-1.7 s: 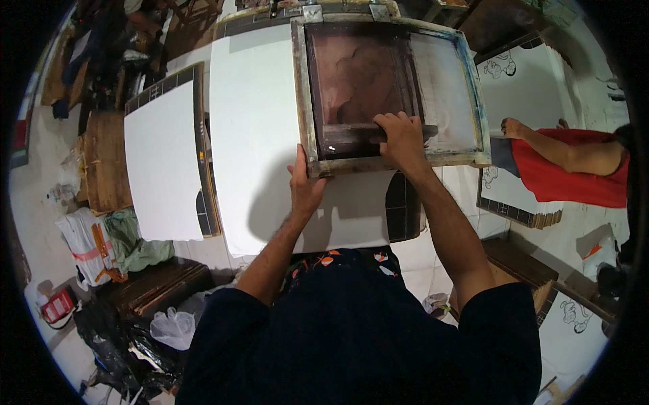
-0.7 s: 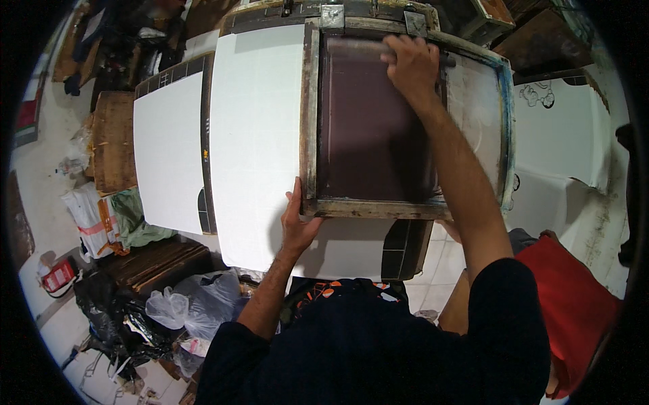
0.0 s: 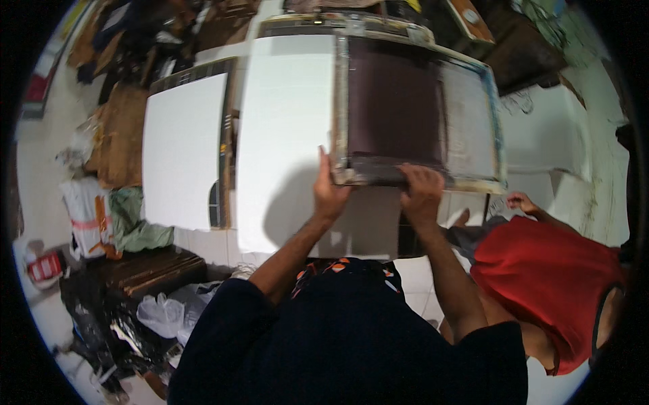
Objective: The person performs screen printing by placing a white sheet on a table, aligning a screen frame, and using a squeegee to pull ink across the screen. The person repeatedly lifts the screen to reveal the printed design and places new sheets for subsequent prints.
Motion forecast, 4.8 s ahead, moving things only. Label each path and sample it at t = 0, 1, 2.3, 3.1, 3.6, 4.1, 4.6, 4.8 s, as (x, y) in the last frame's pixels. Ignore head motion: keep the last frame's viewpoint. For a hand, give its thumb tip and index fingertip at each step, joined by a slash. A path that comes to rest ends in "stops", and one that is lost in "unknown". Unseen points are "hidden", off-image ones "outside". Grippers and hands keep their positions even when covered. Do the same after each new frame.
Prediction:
hinged wooden screen-printing frame: (418, 113) outside outside outside outside (474, 66) (420, 118) (411, 121)
squeegee: (398, 172) outside hidden outside outside (465, 47) (395, 163) (402, 117)
black board with white sheet: (189, 148) (201, 147) (278, 149) (340, 137) (341, 136) (331, 141) stops
left hand: (355, 181)/(318, 145) (227, 211)/(230, 212) (318, 260)/(322, 255) (259, 217)/(240, 212) (255, 210)/(236, 209) (322, 134)/(314, 108) (336, 180)/(316, 169) (346, 194)/(323, 158)

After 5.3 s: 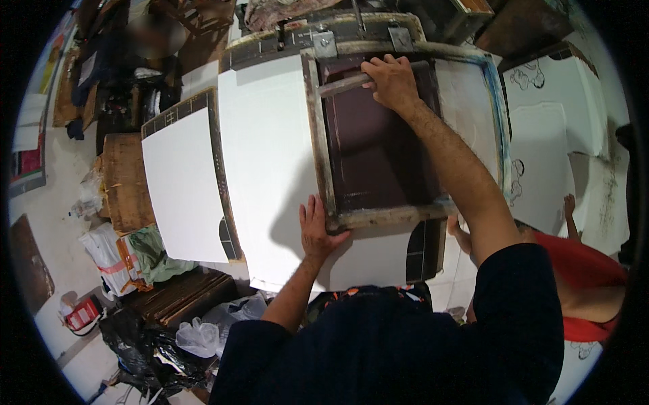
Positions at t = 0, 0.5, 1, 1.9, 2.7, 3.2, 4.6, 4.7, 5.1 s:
squeegee: (371, 78) (391, 177) (388, 67) (401, 165) (386, 118) (389, 120) (394, 129) (385, 79) (393, 117)
right hand: (371, 88)/(366, 72) (393, 185)/(386, 170) (389, 70)/(384, 64) (402, 167)/(399, 156) (387, 124)/(382, 106) (392, 131)/(386, 109) (395, 138)/(389, 119) (387, 89)/(381, 68) (398, 127)/(392, 110)

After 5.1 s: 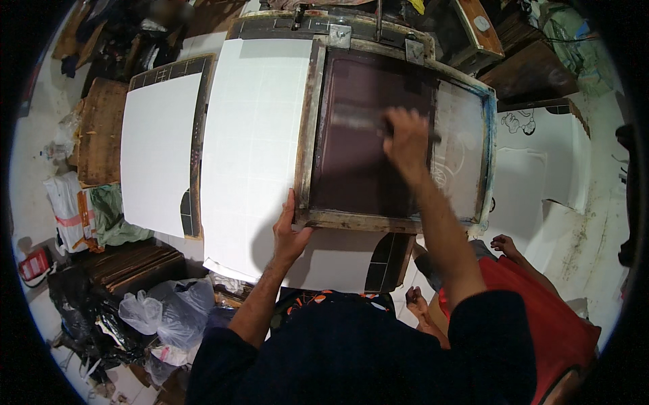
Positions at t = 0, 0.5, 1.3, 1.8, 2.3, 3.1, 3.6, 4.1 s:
hinged wooden screen-printing frame: (399, 137) (416, 124) (510, 11) (506, 4) outside (485, 0) (488, 15) (542, 43)
squeegee: (385, 125) (406, 209) hidden hidden hidden hidden hidden hidden
black board with white sheet: (165, 150) (165, 150) (175, 151) (173, 148) (138, 166) (300, 174) (308, 162) (311, 158)
left hand: (308, 224)/(289, 188) (331, 223)/(273, 163) (200, 223)/(205, 222) (198, 219)/(202, 215) (149, 260)/(146, 249) (246, 261)/(237, 253) (226, 246)/(201, 235) (226, 235)/(199, 228)
right hand: (388, 135)/(387, 117) (401, 217)/(423, 197) unknown

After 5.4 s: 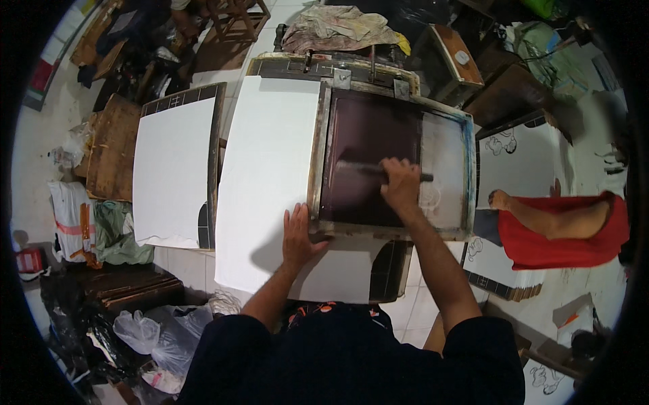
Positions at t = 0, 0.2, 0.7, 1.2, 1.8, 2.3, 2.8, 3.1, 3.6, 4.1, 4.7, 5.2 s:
squeegee: (385, 171) (384, 112) (370, 135) (372, 194) (387, 118) (376, 186) (378, 103) (376, 172) (370, 215) (375, 207) (378, 98) (382, 216)
left hand: (326, 241)/(305, 206) (327, 242)/(302, 205) (324, 242)/(302, 205) (323, 237)/(301, 204) (323, 244)/(299, 208) (322, 243)/(302, 205) (324, 248)/(302, 208) (324, 242)/(303, 205) (323, 231)/(302, 197) (322, 231)/(302, 198) (323, 235)/(300, 202) (336, 223)/(309, 181)
right hand: (382, 179)/(383, 164) (385, 122)/(385, 106) (366, 143)/(366, 127) (372, 193)/(368, 187) (386, 127)/(386, 111) (373, 197)/(374, 178) (379, 113)/(377, 96) (375, 183)/(376, 162) (371, 225)/(370, 207) (377, 213)/(375, 195) (380, 106)/(378, 88) (385, 226)/(393, 205)

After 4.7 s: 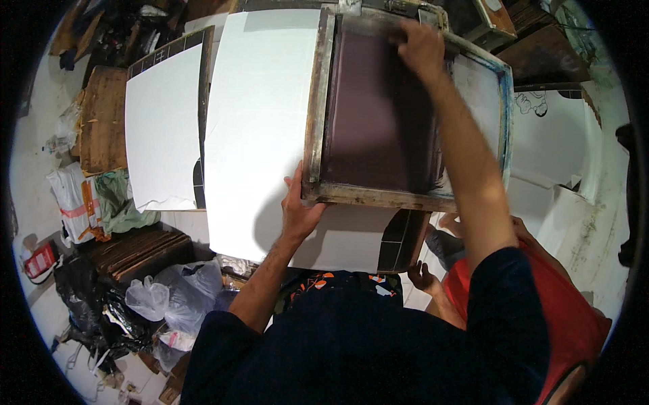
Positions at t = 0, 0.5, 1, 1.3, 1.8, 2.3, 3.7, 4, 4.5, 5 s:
hinged wooden screen-printing frame: (408, 109) (427, 104) outside outside outside outside (550, 15) outside (449, 104) (419, 111)
squeegee: (398, 35) (399, 187) hidden hidden hidden hidden hidden hidden (418, 168) (392, 151)
black board with white sheet: (167, 124) (167, 124) (167, 124) (182, 127) (142, 134) (282, 149) (328, 130) (330, 120) (318, 132) (318, 132)
left hand: (328, 200)/(300, 162) (341, 194)/(304, 144) (202, 160)/(192, 166) (208, 193)/(215, 191) (144, 210)/(141, 196) (333, 276)/(336, 268) (231, 211)/(207, 202) (238, 203)/(214, 195) (288, 147)/(334, 137) (331, 193)/(305, 159)
right hand: (400, 45)/(397, 24) (403, 199)/(414, 176) unknown

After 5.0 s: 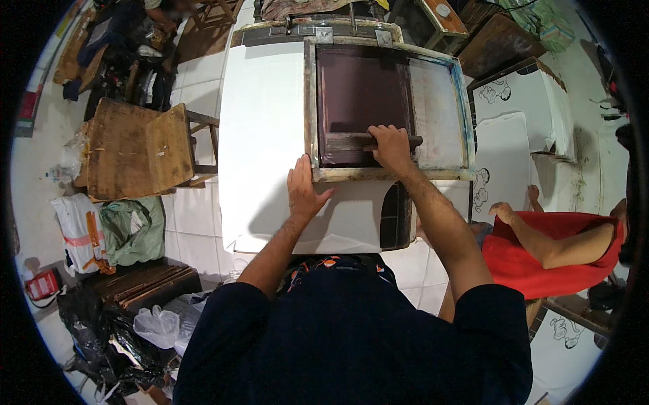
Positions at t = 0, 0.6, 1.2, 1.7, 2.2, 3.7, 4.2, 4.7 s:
squeegee: (373, 142) (366, 65) (364, 55) (361, 107) (364, 130) (376, 118) (367, 77) (366, 62)
left hand: (329, 187)/(303, 159) (329, 198)/(302, 165) (328, 205)/(300, 167) (328, 196)/(301, 163) (325, 197)/(300, 165) (325, 202)/(301, 166) (330, 205)/(302, 170) (329, 207)/(302, 169)
right hand: (374, 149)/(372, 135) (363, 73)/(365, 62) (361, 59)/(361, 50) (362, 110)/(356, 98) (366, 130)/(360, 125) (379, 120)/(372, 107) (368, 88)/(362, 68) (368, 76)/(364, 58)

